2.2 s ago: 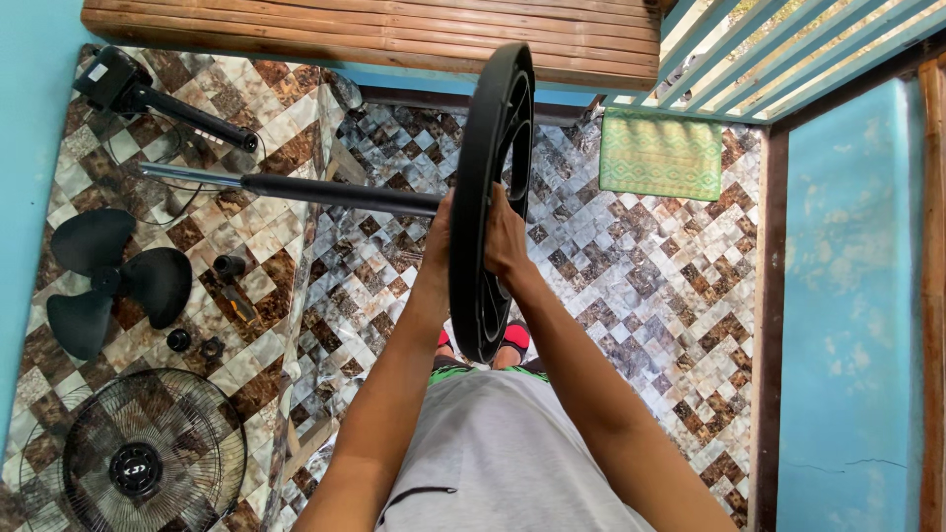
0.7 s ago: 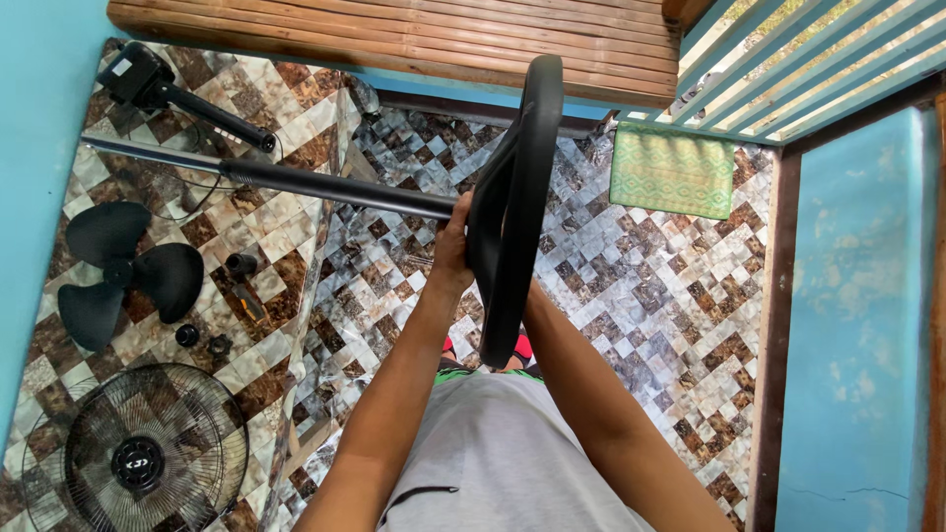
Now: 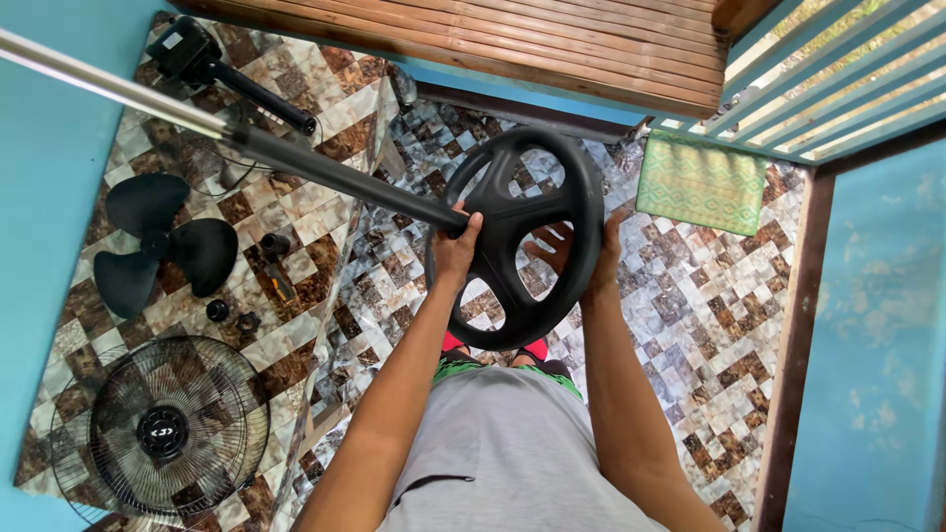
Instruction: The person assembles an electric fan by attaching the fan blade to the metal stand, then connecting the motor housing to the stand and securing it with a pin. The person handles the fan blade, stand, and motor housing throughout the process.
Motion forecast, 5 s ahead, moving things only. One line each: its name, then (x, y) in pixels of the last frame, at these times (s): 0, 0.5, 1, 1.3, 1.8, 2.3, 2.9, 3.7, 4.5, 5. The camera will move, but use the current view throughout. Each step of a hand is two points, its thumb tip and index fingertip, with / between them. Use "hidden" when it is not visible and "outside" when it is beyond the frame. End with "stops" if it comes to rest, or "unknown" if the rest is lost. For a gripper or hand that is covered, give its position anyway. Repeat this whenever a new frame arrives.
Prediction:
fan stand with round black base and metal pole: (495, 229) (473, 230) (476, 251) (477, 247) (471, 256) (473, 266) (473, 276) (473, 279) (453, 284) (453, 284)
left hand: (479, 218)/(464, 206) (420, 186)/(409, 182) (458, 209)/(445, 197) (489, 231)/(478, 214) (478, 254)/(475, 233) (482, 266)/(484, 253) (478, 273)/(479, 258) (487, 262)/(482, 253) (364, 321)/(366, 316) (256, 386)/(258, 381)
right hand: (619, 216)/(560, 209) (570, 246)/(555, 229) (527, 272)/(561, 243) (475, 245)/(480, 202) (476, 249)/(478, 236) (479, 264)/(479, 262) (478, 270)/(482, 258) (477, 265)/(480, 258) (372, 328)/(368, 325) (274, 390)/(274, 388)

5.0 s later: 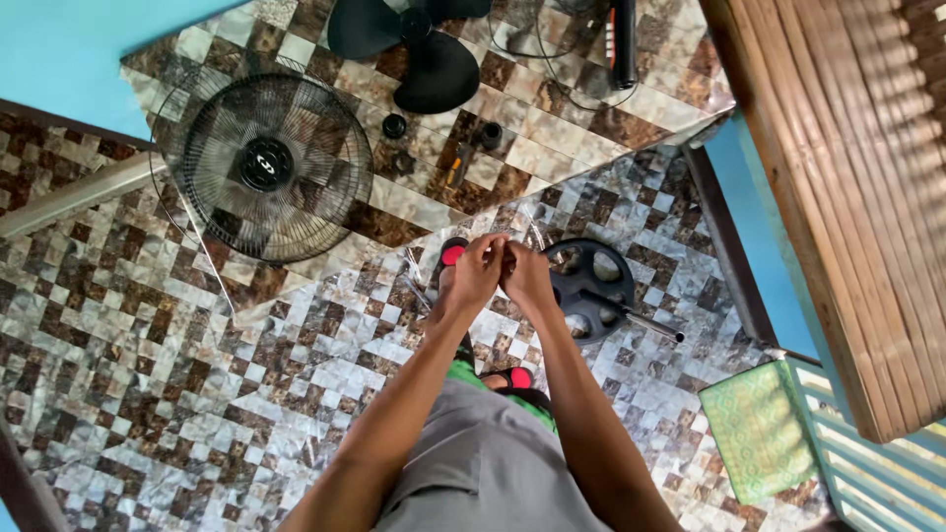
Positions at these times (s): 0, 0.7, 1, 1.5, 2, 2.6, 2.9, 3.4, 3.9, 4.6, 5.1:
small black plastic collar: (489, 134) (495, 189) (521, 204) (684, 347) (742, 375) (689, 372) (639, 359) (608, 350) (626, 359) hidden hidden
left hand: (501, 238)/(504, 234) (484, 187)/(485, 182) (500, 201)/(499, 189) (672, 336)/(679, 328) (746, 389)/(753, 354) (698, 387)/(708, 362) (643, 373)/(655, 351) (607, 363)/(620, 345) (601, 346)/(607, 346) (633, 298)/(640, 291) (617, 118)/(619, 112)
right hand: (500, 256)/(501, 253) (486, 187)/(499, 166) (509, 196)/(535, 186) (683, 345)/(724, 346) (735, 378)/(771, 378) (680, 366)/(710, 371) (631, 357)/(648, 357) (602, 349)/(615, 349) (597, 348)/(595, 347) (633, 312)/(634, 299) (614, 120)/(616, 120)

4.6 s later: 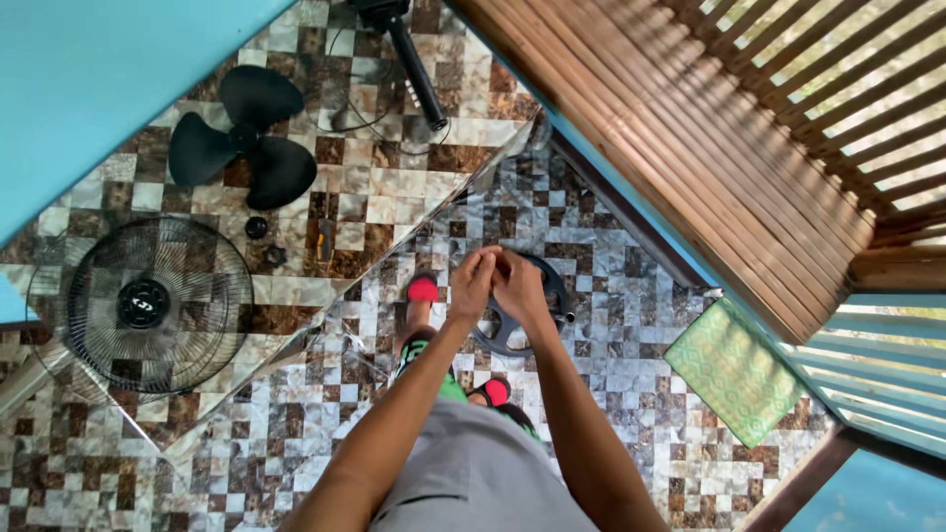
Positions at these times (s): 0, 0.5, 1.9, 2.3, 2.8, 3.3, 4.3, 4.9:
black fan motor housing with control neck: (404, 44) (404, 44) (427, 39) (502, 36) (608, 145) (624, 138) (629, 155) (555, 230)
left hand: (491, 257)/(496, 252) (435, 144)/(438, 140) (424, 74)/(435, 77) (523, 97)/(511, 82) (634, 195)/(618, 156) (638, 179)/(623, 138) (642, 173)/(629, 174) (551, 232)/(566, 227)
right hand: (493, 265)/(492, 257) (433, 146)/(437, 146) (417, 128)/(431, 125) (472, 158)/(489, 153) (590, 270)/(561, 259) (584, 293)/(579, 292) (615, 290)/(615, 282) (572, 286)/(550, 275)

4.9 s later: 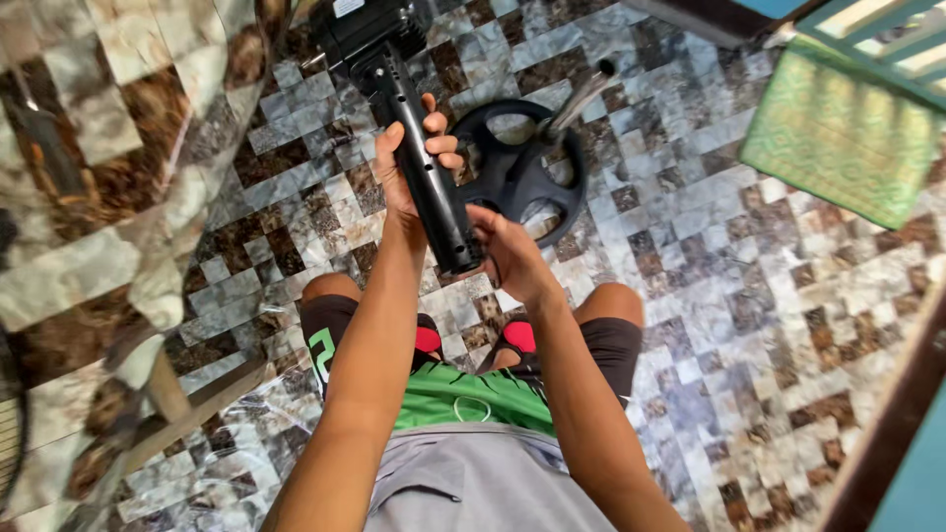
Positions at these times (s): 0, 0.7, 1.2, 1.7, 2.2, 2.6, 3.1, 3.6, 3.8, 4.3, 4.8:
black fan motor housing with control neck: (402, 118) (386, 191) (367, 204) (371, 201) (384, 190) (402, 186) (407, 184) (413, 190) stops
left hand: (395, 126)/(426, 95) (375, 178)/(392, 168) (348, 200)/(375, 178) (367, 193)/(383, 194) (379, 168)/(390, 181) (398, 161)/(411, 178) (411, 160)/(408, 185) (420, 168)/(417, 196) (421, 170)/(422, 187) (424, 173)/(424, 194) (427, 173)/(425, 182)
right hand: (500, 216)/(457, 208) (483, 248)/(470, 242) (457, 282)/(461, 295) (456, 270)/(456, 263) (458, 268)/(457, 269) (447, 270)/(444, 273) (499, 303)/(493, 306) (497, 254)/(495, 248) (498, 256)/(496, 252) (501, 257)/(502, 249) (499, 255)/(496, 245)

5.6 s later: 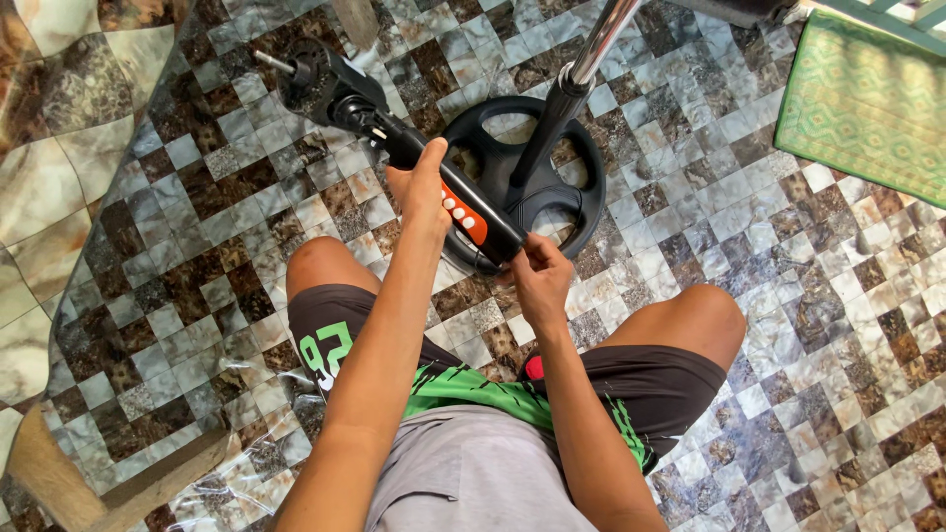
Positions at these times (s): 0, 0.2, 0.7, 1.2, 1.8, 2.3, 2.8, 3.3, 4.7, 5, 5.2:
black fan motor housing with control neck: (411, 151) (425, 137) (472, 112) (490, 111) (508, 57) (494, 46) (490, 44) (516, 24) hidden hidden outside
left hand: (439, 140)/(423, 146) (461, 135)/(432, 136) (514, 130)/(485, 103) (538, 139)/(492, 69) (563, 145)/(469, 24) (544, 116)/(453, 2) (544, 97)/outside (578, 76)/outside unknown
right hand: (515, 244)/(512, 235) (522, 252)/(520, 241) (535, 262)/(548, 245) (521, 254)/(538, 240) (529, 229)/(549, 214) (526, 210)/(560, 208) (543, 211)/(574, 201) (571, 204)/(598, 183) outside outside outside

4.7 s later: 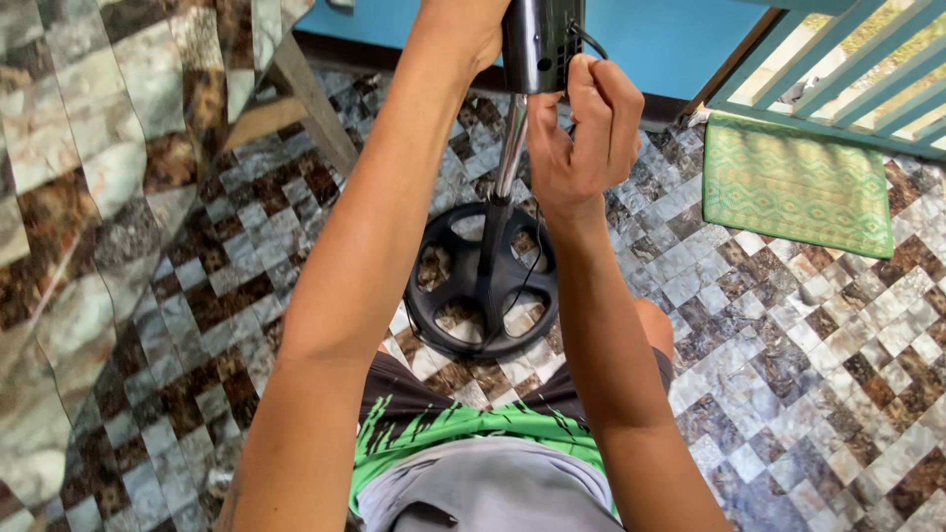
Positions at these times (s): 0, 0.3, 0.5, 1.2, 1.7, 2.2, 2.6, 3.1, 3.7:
black fan motor housing with control neck: hidden hidden (549, 13) (549, 12) (547, 18) (545, 21) (542, 25) stops
right hand: (567, 76)/(584, 53) (560, 80)/(572, 63) (550, 82)/(562, 73) (549, 81)/(553, 71) (547, 78)/(551, 73) (540, 84)/(550, 72) (536, 87)/(543, 74) (537, 89)/(543, 73) (536, 96)/(549, 107)

